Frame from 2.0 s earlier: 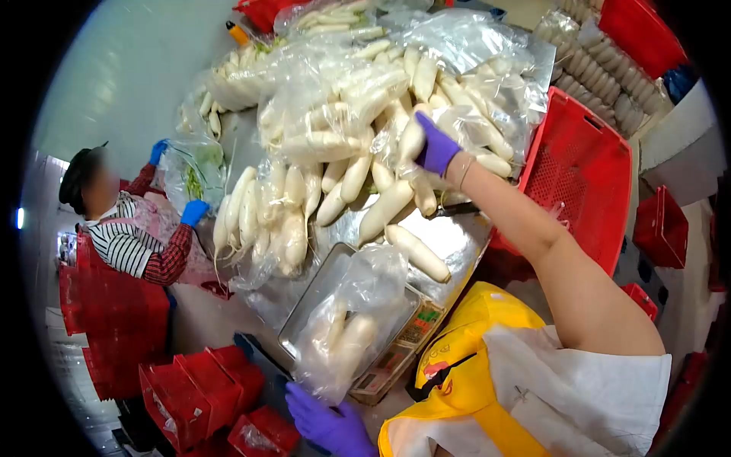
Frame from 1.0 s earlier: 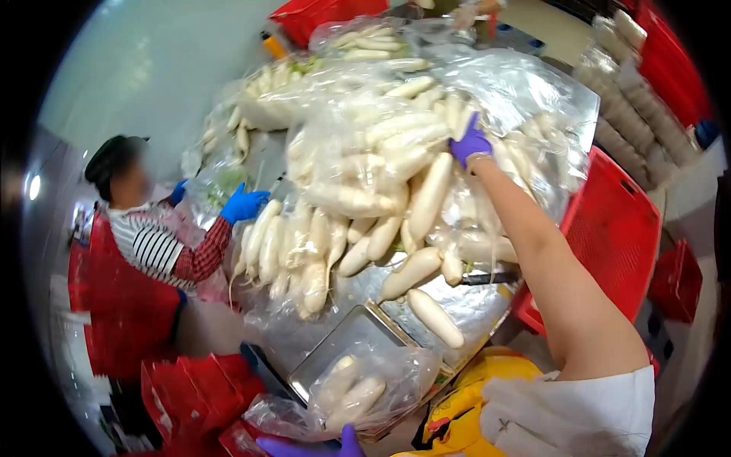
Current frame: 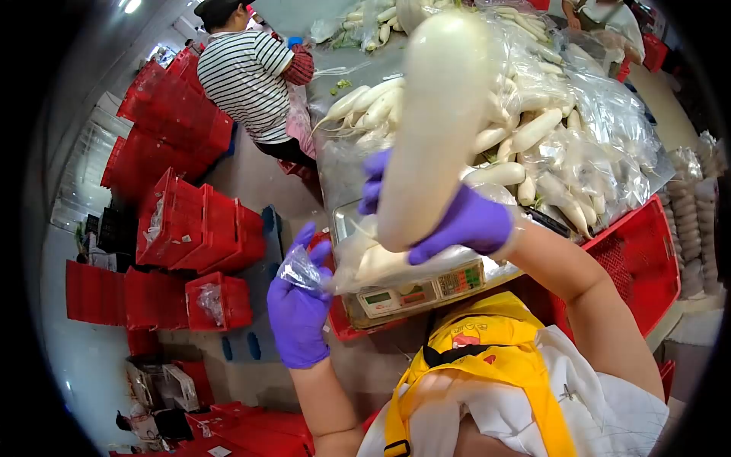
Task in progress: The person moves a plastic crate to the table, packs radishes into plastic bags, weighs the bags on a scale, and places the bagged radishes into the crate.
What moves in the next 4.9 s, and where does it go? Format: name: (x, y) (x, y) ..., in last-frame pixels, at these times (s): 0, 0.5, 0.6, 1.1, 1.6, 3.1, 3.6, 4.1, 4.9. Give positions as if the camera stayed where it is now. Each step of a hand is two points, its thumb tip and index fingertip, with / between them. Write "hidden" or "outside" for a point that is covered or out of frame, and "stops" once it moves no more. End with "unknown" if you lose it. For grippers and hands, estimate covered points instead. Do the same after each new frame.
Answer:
clear plastic bag of white radishes: (377, 258) (353, 271) (360, 266) (330, 284) (342, 263) (374, 265) (379, 270) (397, 250) (422, 216)
large white radish: (434, 131) (377, 222) (419, 148) (420, 225) (370, 243) (375, 282) hidden hidden hidden
left hand: (294, 269)/(302, 235) (273, 269)/(266, 256) (283, 286)/(283, 282) (279, 279)/(284, 254) (268, 278)/(254, 227) (306, 244)/(293, 238) (328, 238)/(349, 182) (375, 225)/(368, 217) (346, 218)/(342, 200)
right hand: (423, 266)/(372, 169) (371, 270)/(349, 222) (379, 275)/(349, 204) (375, 345)/(332, 294) (411, 244)/(390, 228) (472, 193)/(462, 151) (402, 211)/(369, 180) (380, 197)/(366, 195) (459, 264)/(458, 254)

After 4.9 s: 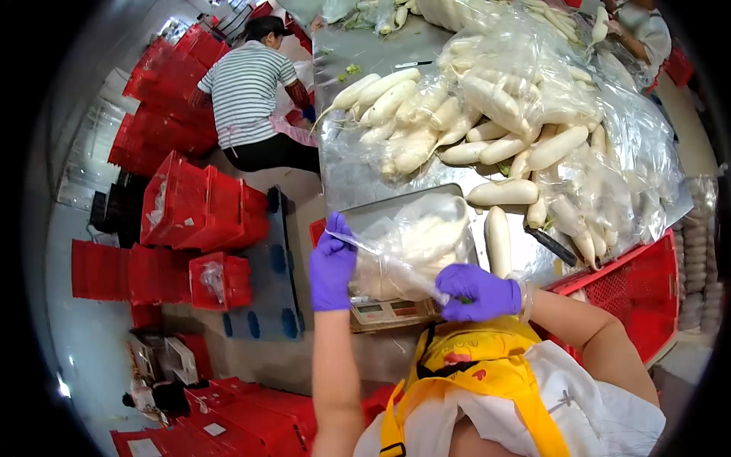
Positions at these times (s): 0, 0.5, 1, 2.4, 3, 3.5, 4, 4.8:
clear plastic bag of white radishes: (413, 249) (405, 270) (423, 287) (592, 300) (588, 297) hidden hidden hidden
clear plastic bag of white radishes: (493, 94) (493, 94) (493, 94) (493, 94) (493, 94) (493, 94) (476, 59) (391, 235)
left hand: (335, 240)/(333, 217) (359, 257)/(359, 232) (406, 251)/(408, 218) (582, 285)/(577, 266) (565, 287)/(562, 271) (491, 246)/(493, 230) (364, 190)/(363, 174) (280, 243)/(283, 226)
right hand: (444, 310)/(445, 299) (364, 254)/(354, 245) (413, 300)/(440, 260) (594, 314)/(605, 301) (614, 295)/(613, 289) (545, 76)/(576, 63) (462, 15)/(460, 21) (450, 178)/(434, 173)

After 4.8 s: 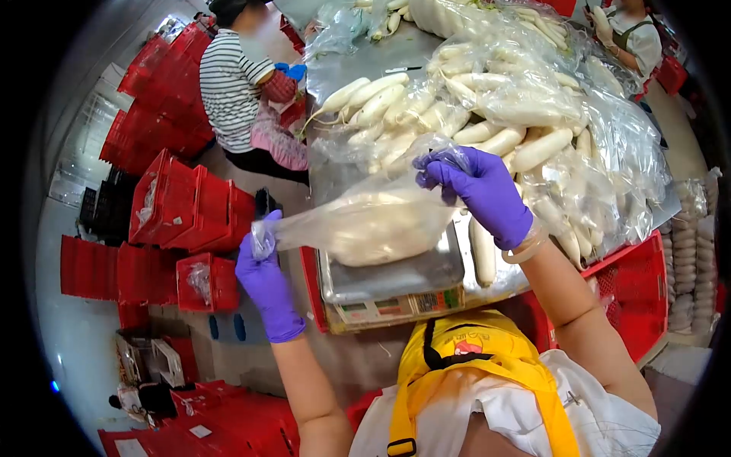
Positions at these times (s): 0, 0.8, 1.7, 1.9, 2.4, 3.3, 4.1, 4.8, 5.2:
clear plastic bag of white radishes: (377, 226) (373, 270) (343, 293) (340, 300) (351, 293) (369, 280) (382, 280) (377, 254) (367, 272)
left hand: (268, 231)/(272, 215) (275, 294)/(251, 272) (266, 284)/(265, 275) (262, 308)/(266, 297) (253, 319)/(274, 319) (274, 279)/(287, 282) (332, 239)/(335, 223) (315, 226)/(319, 203) (326, 227)/(333, 201)
right hand: (434, 167)/(419, 164) (454, 244)/(477, 181) (452, 349)/(451, 345) (437, 336)/(430, 331) (445, 356)/(417, 326) (357, 214)/(339, 210) (346, 228)/(341, 218) (407, 293)/(410, 284) (361, 245)/(346, 226)

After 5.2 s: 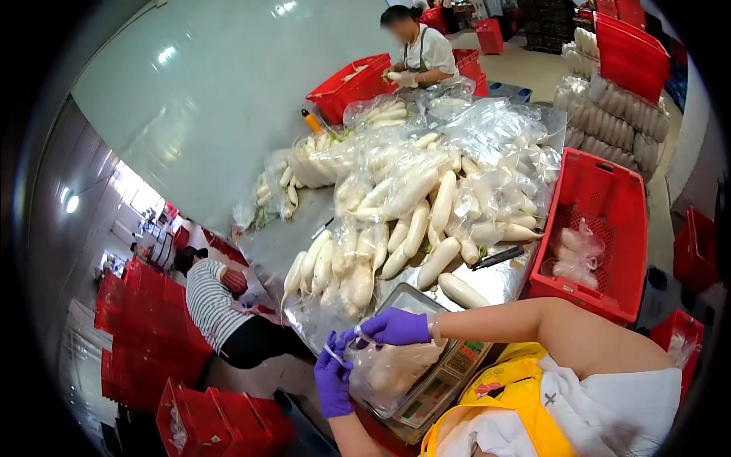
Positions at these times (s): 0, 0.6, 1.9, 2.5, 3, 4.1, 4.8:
clear plastic bag of white radishes: (392, 366) (393, 349) (586, 211) (578, 221) stops
clear plastic bag of white radishes: (405, 186) (405, 186) (405, 186) (405, 186) (405, 186) (415, 203) (381, 353)
left hand: (341, 354)/(334, 337) (348, 352)/(344, 345) (510, 271)/(501, 269) (480, 300)/(474, 296) (402, 324)/(402, 321) (314, 165)/(320, 160) (332, 390)/(305, 375)
right hand: (370, 345)/(353, 340) (416, 373)/(415, 367) (592, 203)/(592, 200) (558, 166)/(561, 152) (400, 161)/(413, 138) (419, 134)/(410, 139) (366, 285)/(355, 284)

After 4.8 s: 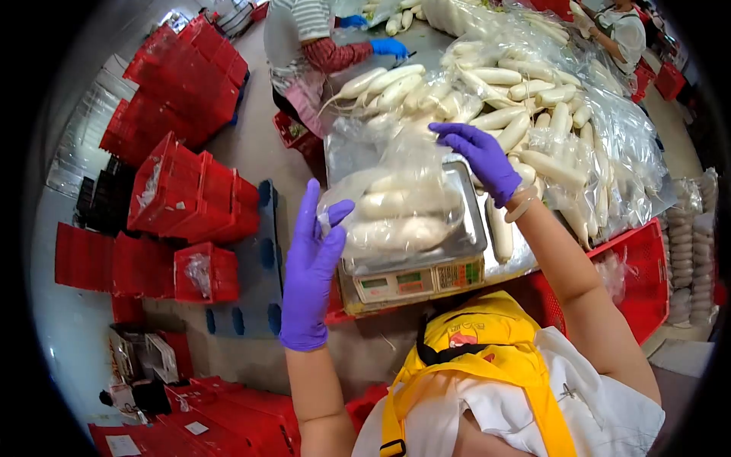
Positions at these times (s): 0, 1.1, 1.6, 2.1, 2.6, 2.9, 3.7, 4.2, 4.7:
clear plastic bag of white radishes: (394, 211) (402, 221) (412, 223) (420, 248) (404, 233) (411, 225) (406, 216) (410, 226) (417, 221)
left hand: (337, 226)/(315, 186) (275, 272)/(305, 254) (341, 310)/(352, 253) (372, 203)/(374, 182) (385, 174)/(380, 158) (368, 193)/(365, 185) (353, 231)/(356, 221) (370, 192)/(366, 179) (408, 153)/(415, 115)
right hand: (449, 138)/(436, 128) (482, 247)/(502, 231) (533, 224)/(525, 212) (395, 193)/(372, 163) (432, 190)/(421, 183) (463, 262)/(467, 255) (446, 260)/(426, 246) (402, 177)/(393, 168) (446, 227)/(468, 174)

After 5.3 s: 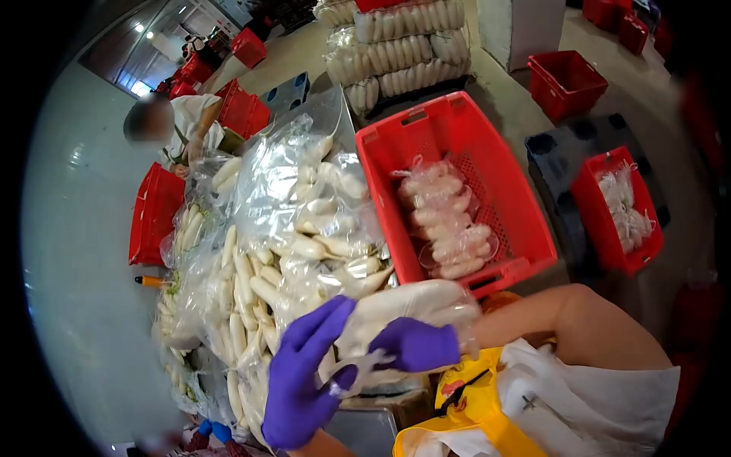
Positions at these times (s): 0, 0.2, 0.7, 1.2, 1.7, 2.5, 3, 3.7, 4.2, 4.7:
clear plastic bag of white radishes: (432, 186) (432, 186) (414, 183) (452, 229) (440, 230) (435, 209) (442, 218) stops
clear plastic bag of white radishes: (409, 320) (439, 245) (446, 158) (418, 157) (421, 167) (419, 173) (419, 173) (419, 173) (413, 173) (408, 176)
left hand: (362, 370)/(344, 311) (377, 237)/(378, 198) (431, 167)/(420, 158) (428, 168)/(419, 161) (446, 190)/(443, 185) (430, 221)/(410, 220) (443, 209)/(439, 221) (433, 200)/(430, 206) (434, 225)/(426, 225) (441, 237)/(434, 234)
right hand: (375, 361)/(373, 361) (424, 269)/(427, 263) (446, 134)/(445, 129) (415, 130)/(413, 129) (402, 132)/(403, 137) (437, 187)/(431, 162) (436, 197)/(435, 192) (429, 194)/(426, 197) (412, 161)/(416, 149) (415, 163)/(418, 167)

